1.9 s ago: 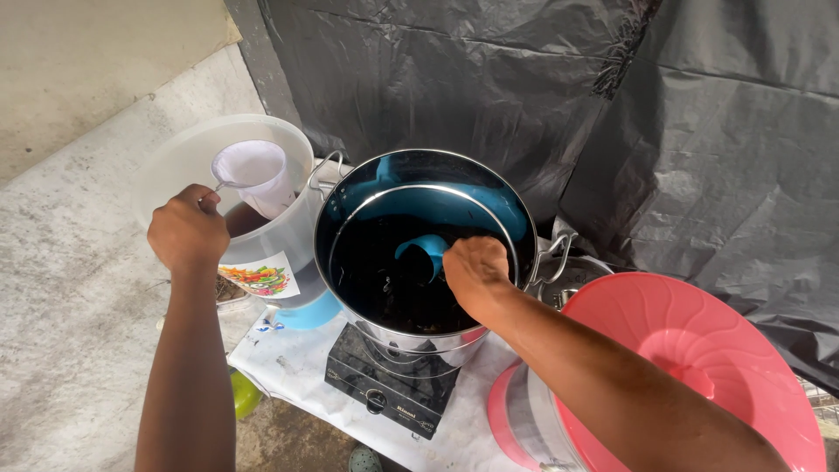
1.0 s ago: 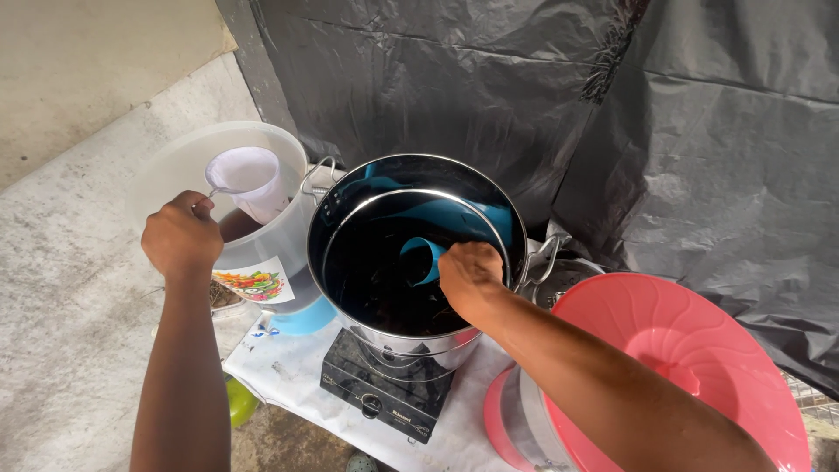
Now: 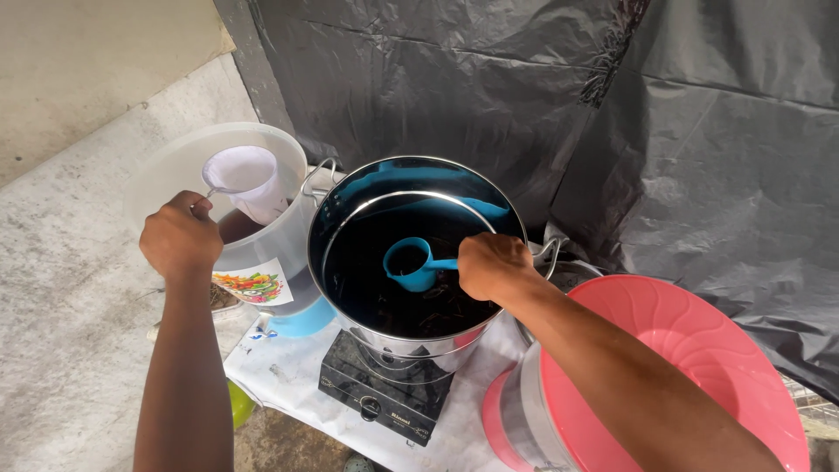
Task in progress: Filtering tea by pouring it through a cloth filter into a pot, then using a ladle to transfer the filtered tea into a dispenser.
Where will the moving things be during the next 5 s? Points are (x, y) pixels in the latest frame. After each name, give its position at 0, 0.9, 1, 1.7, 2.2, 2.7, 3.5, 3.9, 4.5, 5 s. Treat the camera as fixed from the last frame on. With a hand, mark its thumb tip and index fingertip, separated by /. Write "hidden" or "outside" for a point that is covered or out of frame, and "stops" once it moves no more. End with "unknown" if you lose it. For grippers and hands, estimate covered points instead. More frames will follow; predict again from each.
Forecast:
blue plastic ladle: (410, 264) (386, 265) (385, 259) (395, 259) (382, 231) (384, 235) (355, 191) (290, 131) (219, 124) (212, 145)
white cloth filter with wire handle: (244, 180) (244, 178) (243, 180) (242, 177) (240, 173) (244, 172) (240, 164) (234, 186) (228, 191) (228, 203)
left hand: (191, 213)/(208, 210) (191, 212)/(207, 211) (199, 210)/(206, 212) (197, 211)/(204, 212) (199, 209)/(205, 210) (203, 206)/(209, 208) (191, 212)/(208, 201) (176, 213)/(189, 211) (176, 215)/(184, 216) (179, 220)/(186, 225)
right hand: (488, 278)/(478, 284) (455, 257)/(491, 262) (459, 252)/(493, 255) (468, 245)/(501, 244) (476, 225)/(511, 230) (481, 224)/(521, 228) (522, 156)/(578, 199) (451, 95)/(514, 144) (320, 125)/(362, 128) (310, 149)/(349, 153)

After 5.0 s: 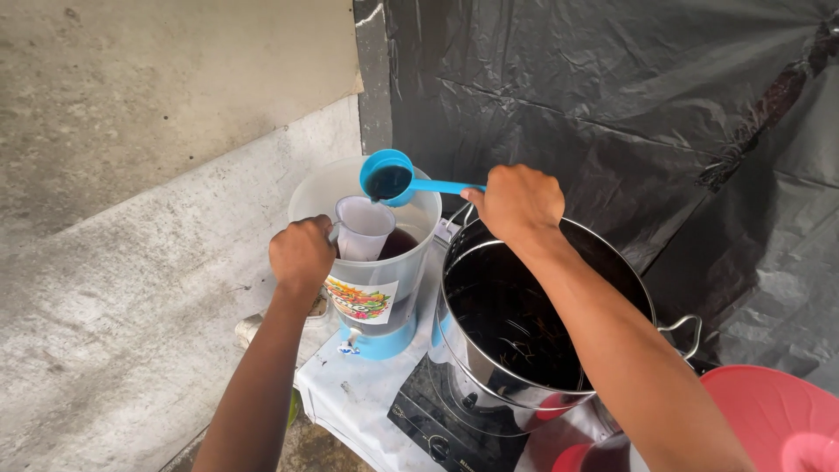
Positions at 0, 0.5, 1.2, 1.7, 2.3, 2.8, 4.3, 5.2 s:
right hand: (471, 194)/(500, 201) (465, 207)/(493, 207) (472, 208)/(496, 192) (477, 209)/(499, 188) (479, 208)/(498, 188) (480, 210)/(500, 190) stops

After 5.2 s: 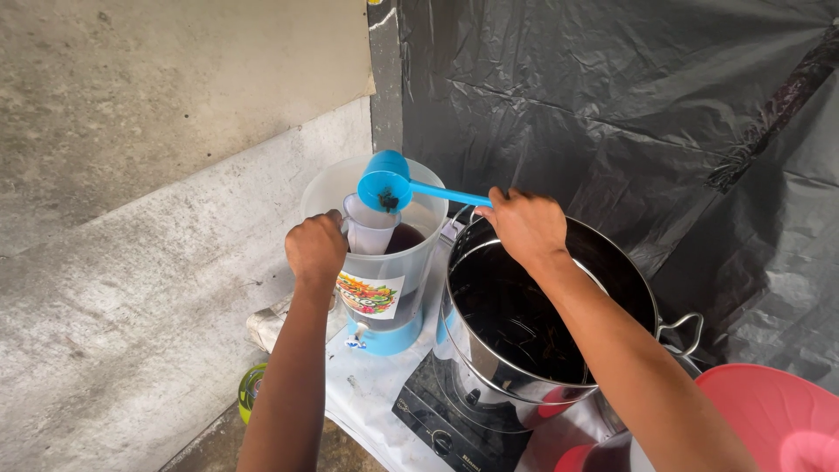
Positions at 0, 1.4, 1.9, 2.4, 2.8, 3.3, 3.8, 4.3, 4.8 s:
blue plastic ladle: (385, 182) (382, 173) (422, 133) (542, 214) (526, 283) (538, 305) (529, 298) (534, 299) (543, 303)
white cloth filter with wire handle: (371, 223) (372, 217) (373, 211) (378, 194) (374, 168) (400, 210) (396, 213) (396, 217) (398, 220)
left hand: (333, 228)/(332, 234) (334, 224)/(335, 229) (334, 226)/(335, 232) (325, 219)/(342, 210) (329, 194)/(334, 192) (358, 223)/(361, 222) (346, 226)/(361, 224) (358, 237)/(360, 227) (358, 228)/(359, 231)
right hand: (484, 211)/(500, 200) (485, 213)/(503, 208) (539, 197)/(555, 200) (693, 234)/(733, 280) (635, 291)/(661, 303) (620, 308)/(619, 308) (595, 323)/(588, 326) (603, 314)/(594, 325) (606, 311)/(596, 319)

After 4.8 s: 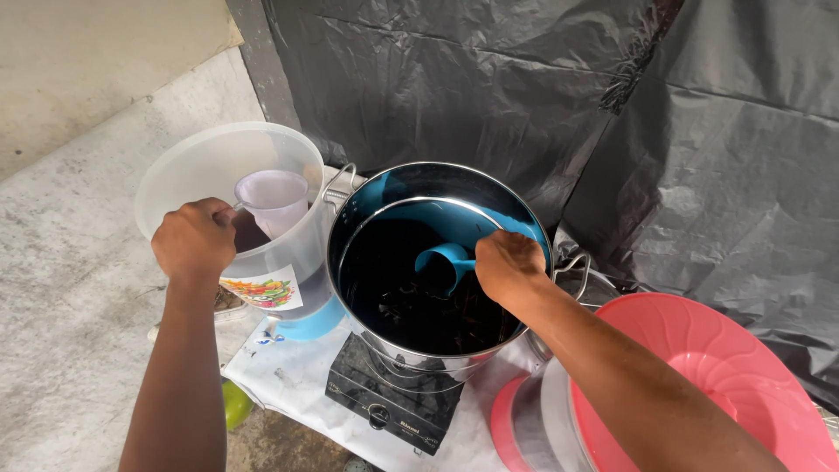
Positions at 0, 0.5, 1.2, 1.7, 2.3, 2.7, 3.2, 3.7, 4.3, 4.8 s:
blue plastic ladle: (443, 267) (446, 270) (449, 277) (441, 266) (439, 265) (437, 265) (438, 260) (415, 283) (426, 257) (419, 256)
right hand: (503, 266)/(498, 273) (506, 271)/(501, 276) (501, 265)/(500, 278) (494, 274)/(492, 283) (498, 279)/(489, 288) (494, 280)/(486, 289) (495, 272)/(500, 275) (482, 255)/(516, 268) (517, 237)/(553, 253) (506, 240)/(542, 251)

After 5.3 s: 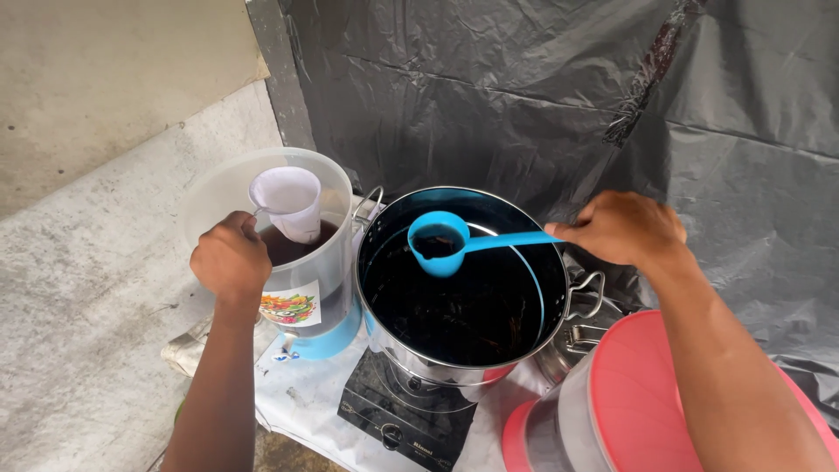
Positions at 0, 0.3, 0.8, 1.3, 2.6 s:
blue plastic ladle: (439, 243) (443, 234) (444, 261) (435, 221) (389, 151)
white cloth filter with wire handle: (288, 201) (288, 200) (289, 201) (279, 193) (281, 219)
left hand: (246, 230)/(251, 231) (241, 236)/(254, 231) (241, 234)/(254, 231) (232, 234)/(247, 227) (221, 260)/(235, 257)
right hand: (544, 232)/(575, 246) (560, 219)/(589, 246) (541, 241)/(580, 269) (559, 218)/(597, 245) (541, 133)/(596, 170)

